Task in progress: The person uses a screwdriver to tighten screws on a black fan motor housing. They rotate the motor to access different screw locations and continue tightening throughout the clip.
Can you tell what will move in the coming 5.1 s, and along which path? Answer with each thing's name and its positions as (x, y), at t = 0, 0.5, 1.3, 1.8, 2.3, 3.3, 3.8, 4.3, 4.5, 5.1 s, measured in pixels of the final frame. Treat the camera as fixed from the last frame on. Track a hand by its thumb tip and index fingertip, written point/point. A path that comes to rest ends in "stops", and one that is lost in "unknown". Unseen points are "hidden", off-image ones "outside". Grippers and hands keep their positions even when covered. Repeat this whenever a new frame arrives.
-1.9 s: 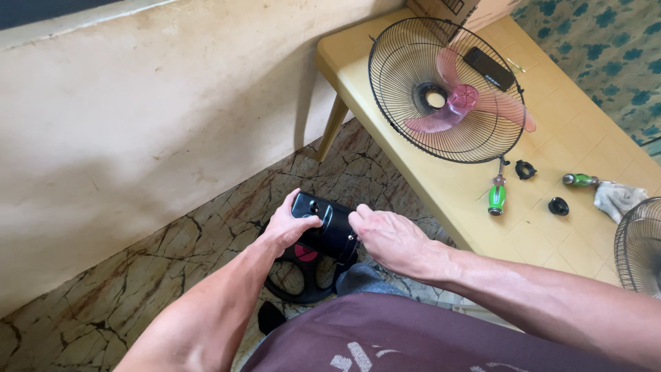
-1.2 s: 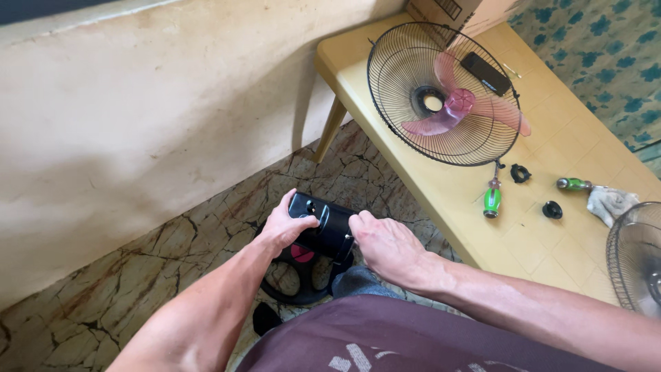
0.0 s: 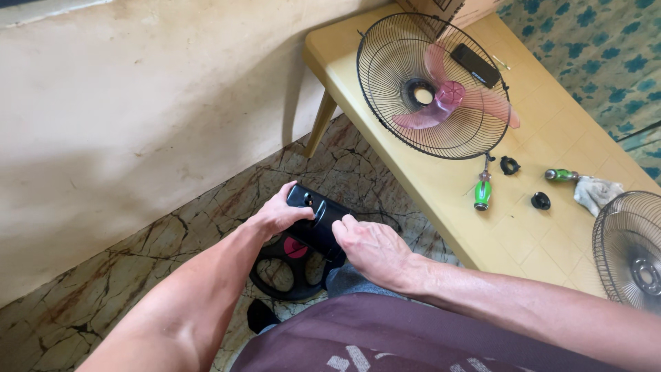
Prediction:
thin red-handled screwdriver: hidden hidden hidden hidden hidden (354, 212) (362, 225) (361, 228) (358, 228) (349, 229)
left hand: (312, 217)/(293, 181) (312, 218)/(295, 182) (311, 217)/(294, 181) (309, 219)/(291, 182) (310, 220)/(290, 182) (307, 215)/(288, 187) (309, 210)/(262, 210) (351, 246)/(287, 240) (345, 241)/(288, 237) (346, 235)/(285, 240)
right hand: (353, 242)/(349, 235) (341, 244)/(346, 232) (346, 232)/(341, 225) (350, 236)/(347, 225) (338, 242)/(348, 227) (359, 210)/(362, 209) (366, 227)/(368, 226) (365, 231)/(370, 227) (361, 232)/(366, 228) (352, 235)/(358, 230)

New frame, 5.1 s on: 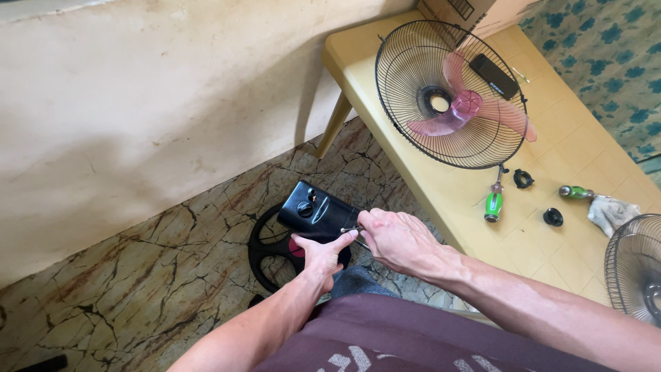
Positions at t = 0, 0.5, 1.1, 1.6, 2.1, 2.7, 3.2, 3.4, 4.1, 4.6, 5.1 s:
thin red-handled screwdriver: (360, 228) (358, 230) hidden hidden hidden hidden hidden hidden (367, 197) (359, 205) (353, 202)
left hand: (355, 235)/(293, 236) (356, 234)/(290, 238) (348, 234)/(292, 235) (348, 236)/(293, 233) (351, 234)/(293, 236) (353, 232)/(292, 234) (351, 233)/(292, 232) (353, 235)/(291, 234) (308, 202)/(264, 211) (319, 205)/(280, 201) (315, 202)/(297, 185)
right hand: (364, 234)/(370, 229) (361, 233)/(369, 231) (350, 238)/(355, 232) (341, 230)/(344, 224) (348, 232)/(346, 223) (342, 231)/(355, 222) (344, 231)/(349, 224) (337, 231)/(359, 222) (374, 202)/(376, 195) (354, 204)/(361, 215) (348, 207)/(348, 214)

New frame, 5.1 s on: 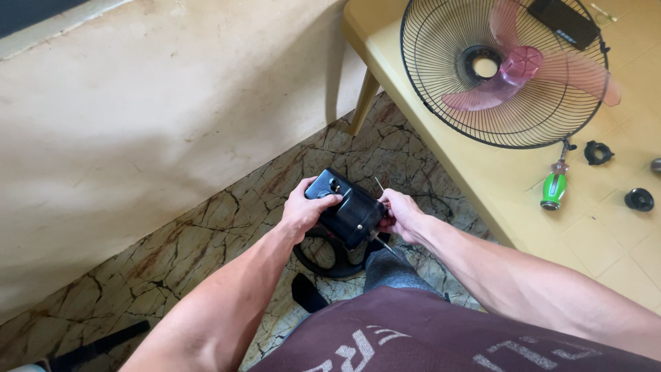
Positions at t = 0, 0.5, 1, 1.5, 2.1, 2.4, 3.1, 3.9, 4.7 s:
black fan motor housing on its stand: (345, 208) (340, 218) (337, 224) (337, 226) (335, 231) (336, 232) (339, 227) (344, 230) (361, 271)
thin red-handled screwdriver: (385, 193) (377, 198) (373, 198) (377, 197) (376, 201) (378, 195) (377, 190) (384, 187) (334, 200)
left hand: (339, 200)/(322, 180) (358, 214)/(363, 189) (340, 249)/(368, 198) (338, 248)/(370, 205) (351, 247)/(359, 211) (356, 245)/(356, 209) (354, 249)/(350, 211) (363, 242)/(364, 194) (386, 264)/(340, 229)
right hand: (379, 199)/(380, 206) (377, 202)/(384, 211) (373, 201)/(374, 208) (375, 201)/(371, 209) (375, 206)/(372, 218) (376, 199)/(380, 203) (374, 193)/(377, 202) (381, 193)/(383, 196) (338, 210)/(343, 207)

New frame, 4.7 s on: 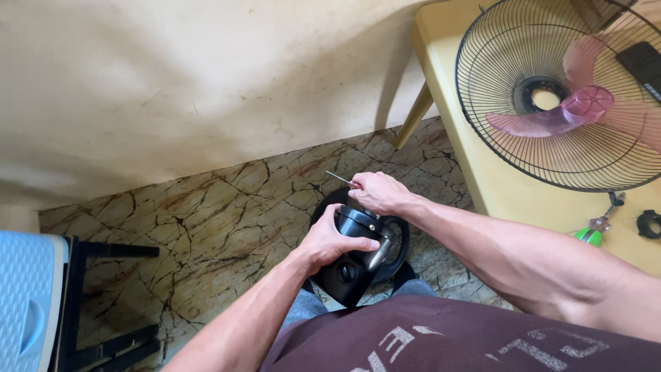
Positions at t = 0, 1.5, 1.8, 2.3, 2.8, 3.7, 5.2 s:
black fan motor housing on its stand: (353, 254) (356, 269) (357, 259) (356, 251) (351, 249) (351, 256) (350, 259)
thin red-handled screwdriver: (350, 183) (377, 194) (381, 191) (381, 188) (394, 188) (385, 188) (363, 196)
left hand: (374, 248)/(346, 209) (373, 265)/(366, 243) (369, 251)/(362, 243) (373, 239)/(364, 233) (361, 236)/(361, 236) (339, 245)/(350, 247) (350, 259)/(348, 234)
right hand: (350, 193)/(357, 193) (370, 201)/(365, 201) (373, 197)/(368, 195) (373, 196)/(368, 193) (386, 193)/(379, 190) (376, 195)/(373, 192) (360, 206)/(355, 207)

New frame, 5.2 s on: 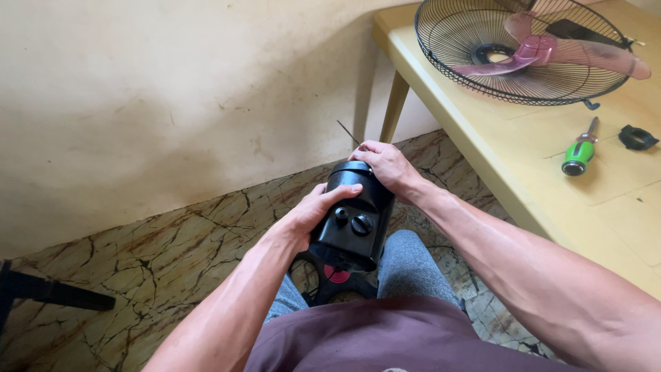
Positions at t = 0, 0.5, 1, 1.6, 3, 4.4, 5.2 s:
thin red-handled screwdriver: (358, 144) (362, 142) (362, 140) (361, 142) (400, 154) stops
left hand: (355, 187)/(348, 189) (344, 185)/(361, 206) (343, 178)/(360, 207) (356, 190)/(344, 187) (355, 181)/(336, 172) (358, 182)/(338, 177) (361, 178)/(349, 174)
right hand: (357, 153)/(352, 162) (359, 152)/(352, 161) (359, 152)/(353, 159) (359, 151)/(350, 159) (391, 155)/(382, 164) (381, 161)/(383, 162) (378, 165)/(371, 160)

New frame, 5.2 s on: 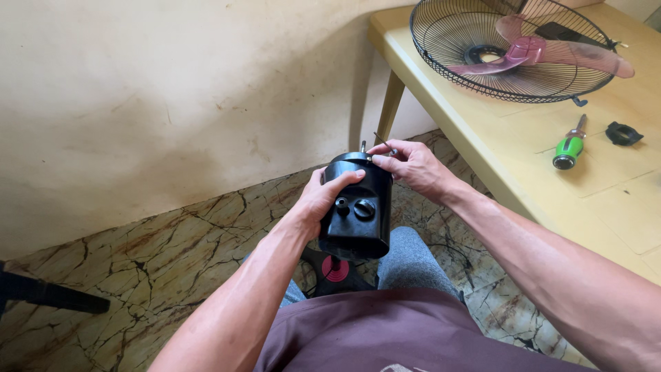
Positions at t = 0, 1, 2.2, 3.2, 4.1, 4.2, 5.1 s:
thin red-handled screwdriver: (393, 151) (393, 185) (388, 216) (398, 203) (379, 225) (381, 223) (395, 157)
left hand: (360, 172)/(347, 170) (360, 171)/(343, 175) (325, 169)/(337, 185) (349, 170)/(341, 182) (352, 169)/(350, 178) (354, 168)/(355, 170) (357, 166)/(349, 163)
right hand: (376, 160)/(369, 156) (366, 247)/(385, 157) (352, 257)/(382, 186) (365, 244)/(384, 185) (402, 180)/(370, 206) (403, 178)/(369, 207) (375, 176)/(377, 164)

